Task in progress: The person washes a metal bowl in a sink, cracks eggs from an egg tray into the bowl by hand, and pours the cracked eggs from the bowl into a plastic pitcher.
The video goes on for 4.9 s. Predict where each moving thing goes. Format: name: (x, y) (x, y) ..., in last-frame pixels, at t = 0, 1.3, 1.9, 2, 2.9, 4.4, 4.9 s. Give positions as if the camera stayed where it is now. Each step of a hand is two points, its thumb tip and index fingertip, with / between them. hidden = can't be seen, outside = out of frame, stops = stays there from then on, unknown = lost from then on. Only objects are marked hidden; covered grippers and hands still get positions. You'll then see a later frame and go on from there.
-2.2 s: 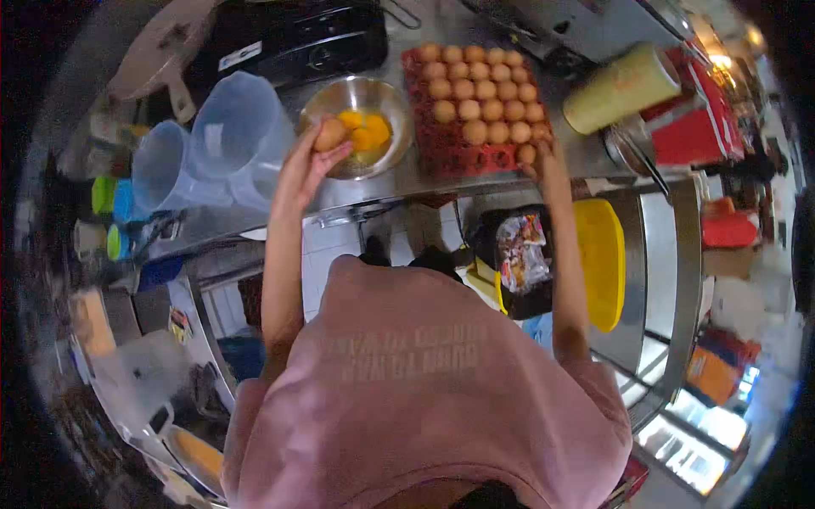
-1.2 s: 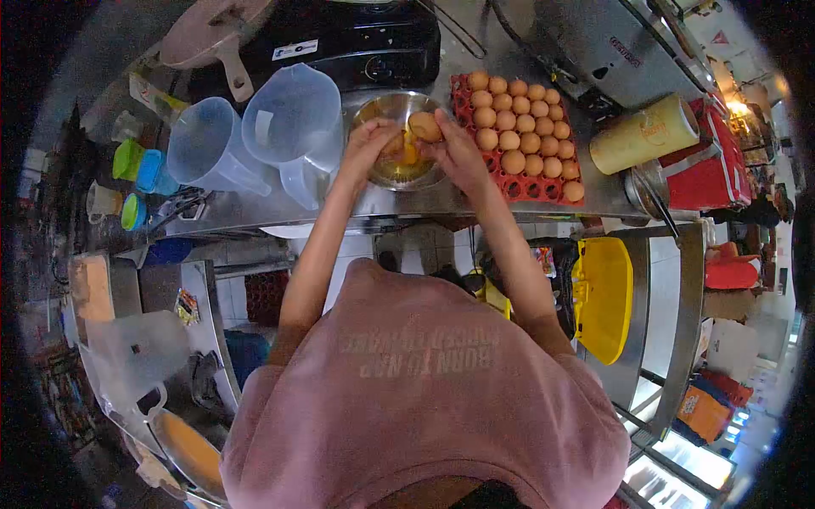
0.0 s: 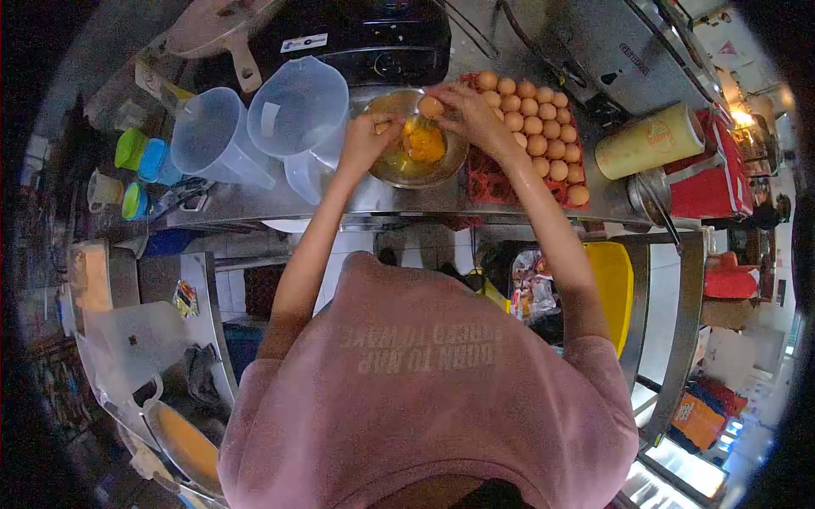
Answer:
brown egg: (381, 129) (360, 148) (360, 145) (359, 146) (363, 141) hidden hidden
brown egg: (430, 107) (411, 104) hidden hidden hidden (467, 121) (569, 299)
left hand: (402, 123)/(398, 119) (377, 140)/(375, 136) (379, 137)/(374, 134) (380, 138)/(375, 135) (385, 131)/(378, 125) (409, 120)/(397, 116) (591, 270)/(574, 269)
right hand: (439, 117)/(429, 91) (408, 130)/(405, 120) (405, 135)/(405, 130) (409, 134)/(408, 131) (414, 142)/(417, 124) (475, 129)/(476, 123) (571, 290)/(569, 291)

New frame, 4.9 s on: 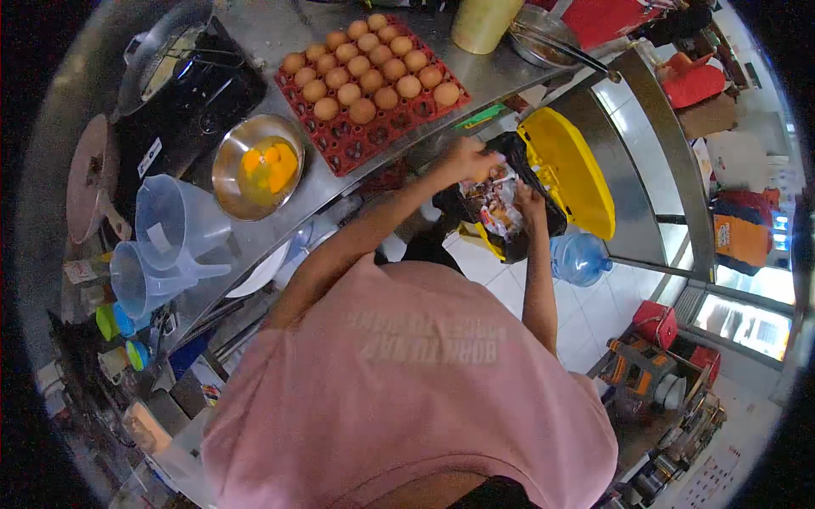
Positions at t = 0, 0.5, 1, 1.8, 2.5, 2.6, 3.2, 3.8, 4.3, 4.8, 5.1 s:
brown egg: hidden (418, 165) (262, 172) (234, 169) (230, 183) hidden hidden hidden hidden hidden hidden
brown egg: (446, 93) (446, 93) (440, 84) (239, 149) (241, 160) (242, 159) (237, 158) (240, 151) (228, 153) (250, 137) (325, 132)
left hand: (500, 161)/(484, 170) (408, 144)/(424, 150) (243, 173)/(265, 160) (215, 165)/(237, 154) (236, 164)/(239, 154) (238, 166)/(238, 155) (235, 167)/(231, 159) (222, 163)/(224, 152) (226, 166)/(217, 145) (211, 180)/(208, 157) (241, 162)/(228, 144)
right hand: (518, 183)/(518, 185) (470, 102)/(476, 92) (438, 84)/(437, 73) (237, 153)/(241, 129) (242, 162)/(242, 151) (245, 163)/(246, 150) (240, 163)/(239, 149) (254, 147)/(253, 143) (259, 136)/(258, 125) (253, 140)/(252, 135) (322, 118)/(313, 117)

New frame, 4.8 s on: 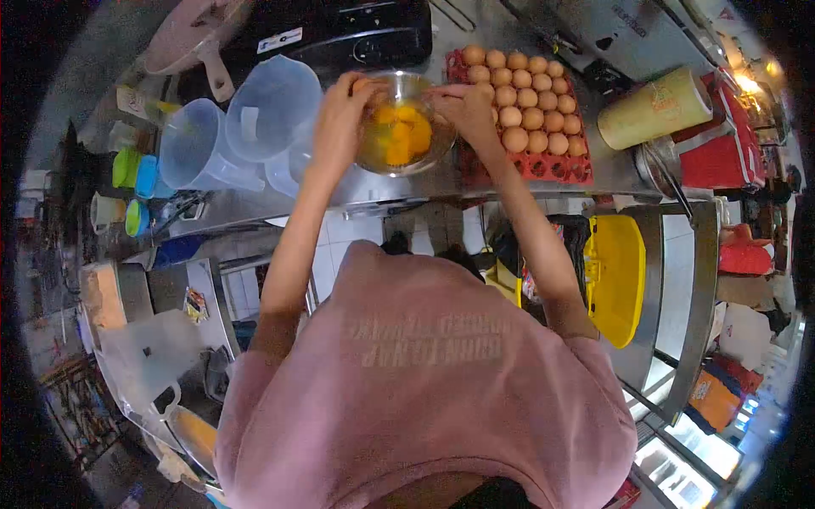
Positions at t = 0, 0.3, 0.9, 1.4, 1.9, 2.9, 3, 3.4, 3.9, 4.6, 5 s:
brown egg: hidden hidden hidden (479, 157) (390, 125) (382, 111) (378, 122) (370, 112) hidden hidden (380, 111)
brown egg: (430, 97) (500, 142) (585, 295) hidden hidden hidden hidden hidden hidden hidden hidden
brown egg: (514, 139) (514, 139) (514, 139) (514, 139) (515, 140) (418, 92) (419, 95) (407, 98) (408, 104) (396, 84) (422, 100)
left hand: (366, 106)/(382, 83) (412, 113)/(409, 88) (590, 248)/(589, 225) (480, 148)/(485, 149) (381, 113)/(393, 112) (373, 92)/(388, 96) (378, 97)/(387, 99) (398, 110)/(393, 89) (398, 115)/(393, 100) (390, 99)/(382, 77) (400, 103)/(389, 88)
right hand: (431, 101)/(427, 95) (502, 129)/(491, 121) (594, 279)/(592, 281) (504, 163)/(509, 140) (519, 144)/(516, 122) (425, 91)/(418, 83) (436, 86)/(420, 85) (409, 103)/(404, 93) (411, 113)/(412, 89) (429, 93)/(398, 58) (430, 110)/(423, 90)

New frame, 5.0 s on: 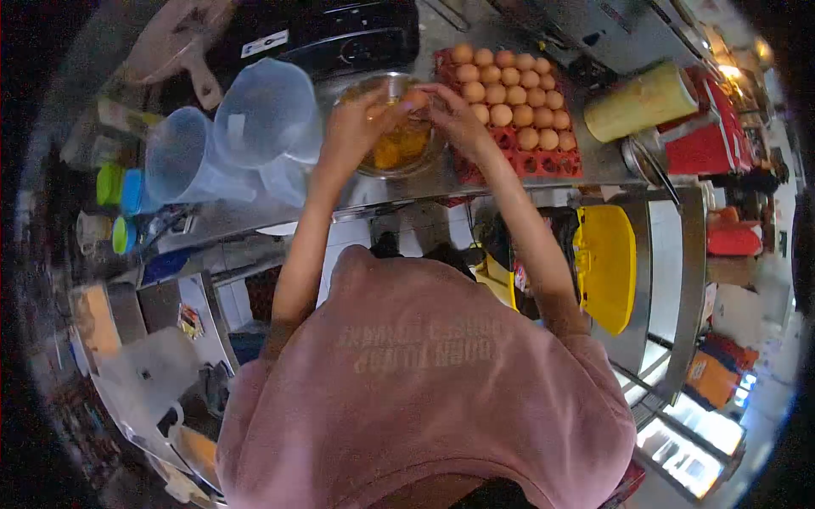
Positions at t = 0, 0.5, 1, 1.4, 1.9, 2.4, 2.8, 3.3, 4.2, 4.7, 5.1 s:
brown egg: (376, 113) (374, 126) (370, 121) (379, 117) (385, 103) (371, 120) (369, 121) (366, 122) (389, 130) (364, 122) (374, 100)
brown egg: (416, 101) (555, 245) hidden hidden hidden hidden hidden hidden hidden hidden hidden
brown egg: (527, 139) (527, 139) (526, 137) (510, 116) (419, 91) (415, 96) (400, 109) (400, 96) (511, 154) hidden hidden
brown egg: (548, 140) (548, 140) (548, 140) (548, 140) (548, 140) (548, 140) (548, 140) (548, 140) (548, 140) (551, 141) (520, 130)
left hand: (397, 105)/(384, 90) (361, 107)/(374, 109) (358, 107)/(372, 108) (365, 103)/(382, 103) (368, 88)/(388, 89) (377, 96)/(382, 98) (391, 119)/(386, 97) (387, 120)/(383, 97) (397, 106)/(393, 98) (364, 111)/(369, 101) (387, 103)/(384, 87)
right hand: (425, 111)/(417, 91) (561, 238)/(565, 230) (534, 142)/(526, 121) (516, 127)/(522, 105) (416, 102)/(432, 77) (433, 86)/(416, 87) (405, 115)/(401, 98) (418, 110)/(400, 87) (513, 168)/(520, 147) (571, 168)/(576, 163) (577, 119)/(572, 113)

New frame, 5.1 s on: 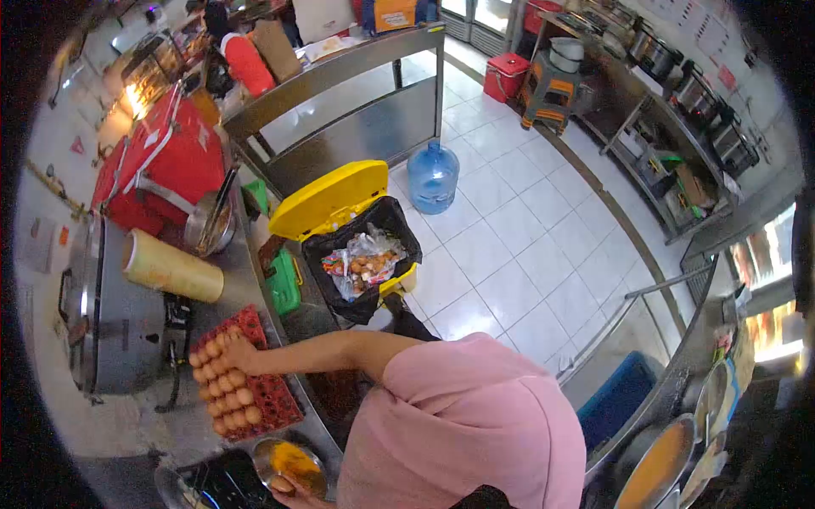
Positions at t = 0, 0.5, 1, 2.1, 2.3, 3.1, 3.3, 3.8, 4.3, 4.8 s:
brown egg: (281, 485) (281, 482) (293, 492) (297, 493) (296, 493) (297, 501) (298, 504) (297, 508) (290, 443) (291, 361)
brown egg: (248, 385) (258, 428) (273, 469) (281, 466) (281, 466) (268, 466) (267, 473) (256, 459) (304, 313) hidden
left hand: (279, 480)/(271, 479) (276, 478)/(269, 475) (284, 501)/(281, 489) (289, 485)/(281, 486) (289, 486)/(278, 488) (285, 496)/(287, 492) (286, 498)/(289, 494) (285, 504)/(291, 500) (269, 369)/(291, 372) (275, 358)/(288, 348)
right hand: (211, 359)/(211, 363) (208, 365)/(204, 371) (283, 487)/(258, 481) (285, 485)/(268, 479) (284, 482)/(266, 481) (270, 477)/(262, 493) (266, 480)/(264, 496) (259, 473)/(246, 485) (284, 319)/(281, 320) (241, 324)/(236, 314)

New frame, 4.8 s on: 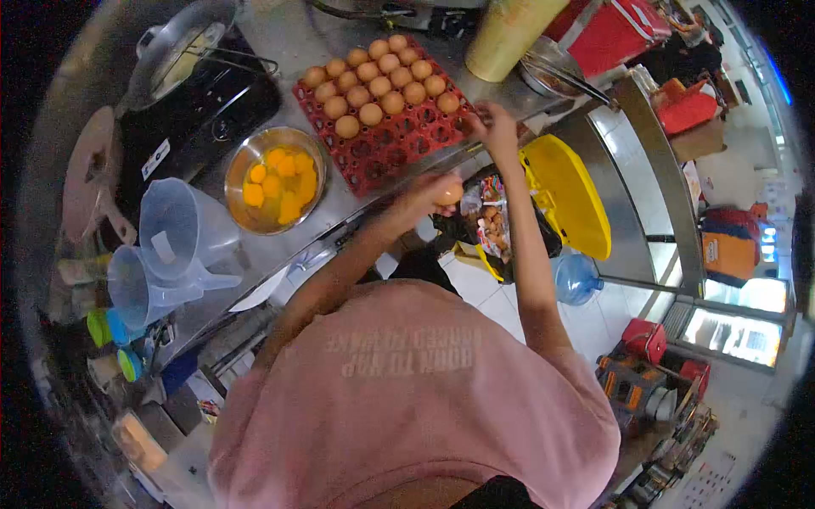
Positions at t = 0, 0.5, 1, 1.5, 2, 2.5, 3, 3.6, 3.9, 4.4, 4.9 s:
brown egg: (448, 192) (273, 179) (257, 182) (245, 193) (244, 203) (251, 201) (249, 198) (244, 196) (242, 184) (247, 192) (233, 178)
brown egg: (448, 103) (428, 107) (276, 164) (269, 160) (257, 172) (264, 174) (262, 169) (253, 166) (267, 157) (498, 189) hidden
left hand: (455, 174)/(461, 186) (257, 176)/(278, 161) (240, 176)/(261, 170) (228, 180)/(244, 169) (258, 188)/(243, 169) (262, 189)/(251, 175) (260, 187)/(250, 172) (252, 184)/(240, 169) (252, 172)/(238, 157) (229, 182)/(240, 176) (220, 175)/(230, 157)
right hand: (474, 118)/(482, 111) (423, 104)/(419, 101) (268, 175)/(272, 144) (265, 159)/(267, 146) (266, 180)/(260, 161) (276, 180)/(268, 158) (281, 170)/(260, 154) (274, 162)/(241, 158) (277, 167)/(259, 144) (492, 194)/(502, 179) (347, 231)/(329, 200)

